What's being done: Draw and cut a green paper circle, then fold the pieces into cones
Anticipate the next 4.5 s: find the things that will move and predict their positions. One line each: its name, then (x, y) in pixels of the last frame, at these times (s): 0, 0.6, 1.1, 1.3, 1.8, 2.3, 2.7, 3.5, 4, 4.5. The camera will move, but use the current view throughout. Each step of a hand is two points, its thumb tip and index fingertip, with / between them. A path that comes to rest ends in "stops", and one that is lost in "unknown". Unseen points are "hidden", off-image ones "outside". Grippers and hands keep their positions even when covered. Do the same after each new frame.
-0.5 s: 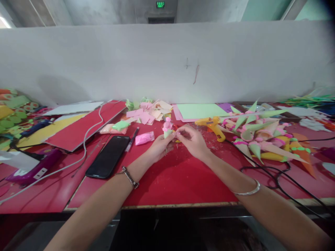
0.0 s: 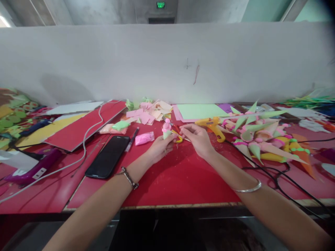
green paper cone with pink clay top: (166, 131) (168, 132) (169, 134) (170, 134) (171, 135) (172, 135) (167, 131) stops
left hand: (178, 134)/(177, 138) (179, 134)/(177, 138) (180, 136)/(178, 139) (181, 136)/(177, 141) (181, 137)/(177, 145) (181, 140)/(177, 147) (177, 133)/(175, 139) (178, 134)/(177, 137) stops
right hand: (182, 130)/(181, 129) (181, 129)/(180, 127) (181, 129)/(179, 128) (179, 132)/(177, 131) (175, 135)/(172, 134) (174, 134)/(176, 133) (178, 134)/(177, 131) (178, 134)/(174, 133) (178, 137)/(175, 137) (184, 126)/(183, 130)

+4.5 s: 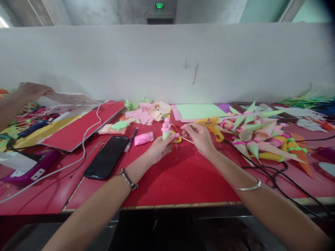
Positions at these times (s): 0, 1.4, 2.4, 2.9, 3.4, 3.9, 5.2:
left hand: (178, 134)/(177, 138) (176, 133)/(175, 137) (176, 132)/(178, 138) (179, 134)/(181, 142) (180, 137)/(179, 147) (182, 139)/(174, 148) (176, 134)/(171, 142)
right hand: (183, 126)/(182, 130) (183, 127)/(181, 125) (185, 124)/(184, 129) (182, 128)/(182, 127) (176, 134)/(175, 134) (176, 134)/(177, 129) (176, 136)/(173, 136)

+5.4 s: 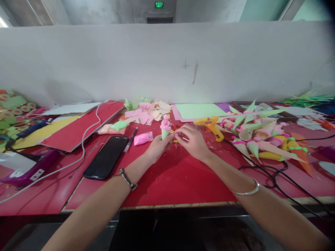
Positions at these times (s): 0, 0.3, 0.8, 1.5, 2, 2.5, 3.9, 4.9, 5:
green paper cone with pink clay top: (165, 129) (161, 128) (163, 129) (161, 128) (161, 128) (161, 129) (161, 130) (170, 136) (170, 136)
left hand: (176, 134)/(172, 140) (173, 131)/(171, 137) (175, 134)/(174, 139) (172, 130)/(172, 135) (173, 131)/(174, 134) (174, 131)/(175, 137) (174, 131)/(176, 138) (182, 146)/(184, 151) (182, 145)/(183, 151)
right hand: (176, 136)/(174, 137) (180, 129)/(179, 133) (176, 134)/(174, 133) (180, 129)/(177, 130) (181, 127)/(177, 130) (180, 129)/(179, 133) (178, 131)/(180, 132) (176, 134)/(175, 133) (175, 134)/(174, 134)

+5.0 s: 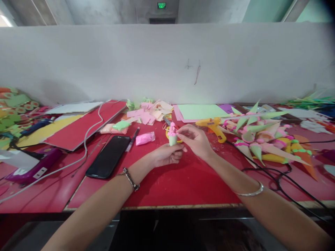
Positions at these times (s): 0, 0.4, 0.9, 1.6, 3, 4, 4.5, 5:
green paper cone with pink clay top: (173, 137) (172, 137) (173, 137) (174, 137) (162, 130) (173, 133) (176, 134) (176, 132)
left hand: (184, 146)/(186, 151) (184, 145)/(185, 152) (185, 146)/(185, 153) (187, 148)/(186, 155) (175, 134)/(177, 136) (171, 128)/(174, 142) (176, 131)/(177, 144) (177, 131)/(176, 146)
right hand: (178, 134)/(177, 134) (178, 137)/(175, 136) (178, 134)/(176, 128) (177, 135)/(175, 129) (182, 132)/(176, 130) (184, 129)/(181, 128) (181, 131)/(179, 130) (181, 131)/(182, 129)

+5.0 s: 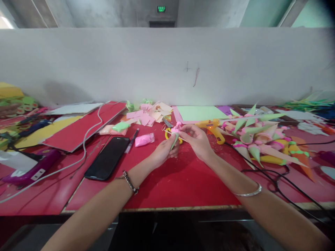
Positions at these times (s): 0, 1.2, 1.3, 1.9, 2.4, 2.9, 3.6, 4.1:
green paper cone with pink clay top: (175, 134) (177, 137) (176, 137) (181, 137) (177, 152) (181, 154) stops
pink clay packet: (145, 140) (145, 140) (145, 140) (145, 140) (150, 138) (168, 141) (172, 143) (153, 136)
left hand: (176, 132)/(175, 147) (182, 146)/(180, 146) (180, 147)/(180, 143) (163, 140)/(172, 136) (152, 144)/(151, 137) (173, 148)/(168, 132) (178, 150)/(173, 136) (158, 140)/(152, 130)
right hand: (180, 132)/(181, 131) (174, 142)/(173, 127) (174, 143)/(172, 130) (174, 143)/(175, 137) (170, 148)/(179, 153) (174, 140)/(170, 137) (174, 140)/(173, 140) (181, 133)/(179, 130)

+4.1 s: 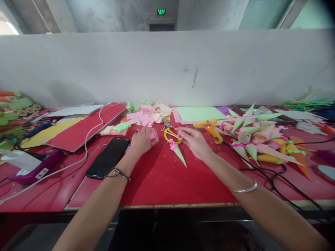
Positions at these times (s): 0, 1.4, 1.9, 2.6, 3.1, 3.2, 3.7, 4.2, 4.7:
green paper cone with pink clay top: (177, 151) (167, 138) (169, 138) (173, 139) (173, 139) (173, 139) (173, 138) (175, 141) (172, 157)
pink clay packet: (152, 137) (145, 138) (145, 138) (145, 138) (145, 138) (145, 138) (145, 138) (145, 138) (151, 136)
left hand: (157, 140)/(152, 131) (172, 141)/(170, 132) (173, 142)/(173, 131) (178, 142)/(176, 129) (178, 143)/(177, 129) (178, 143)/(176, 129) (178, 144)/(176, 128) (177, 146)/(171, 126) (156, 139)/(150, 134)
right hand: (179, 133)/(177, 130) (181, 130)/(178, 129) (179, 132)/(178, 130) (174, 139)/(171, 139) (175, 137)/(175, 136) (175, 137)/(176, 135) (175, 136)/(175, 133) (174, 136)/(175, 129) (170, 145)/(169, 143)

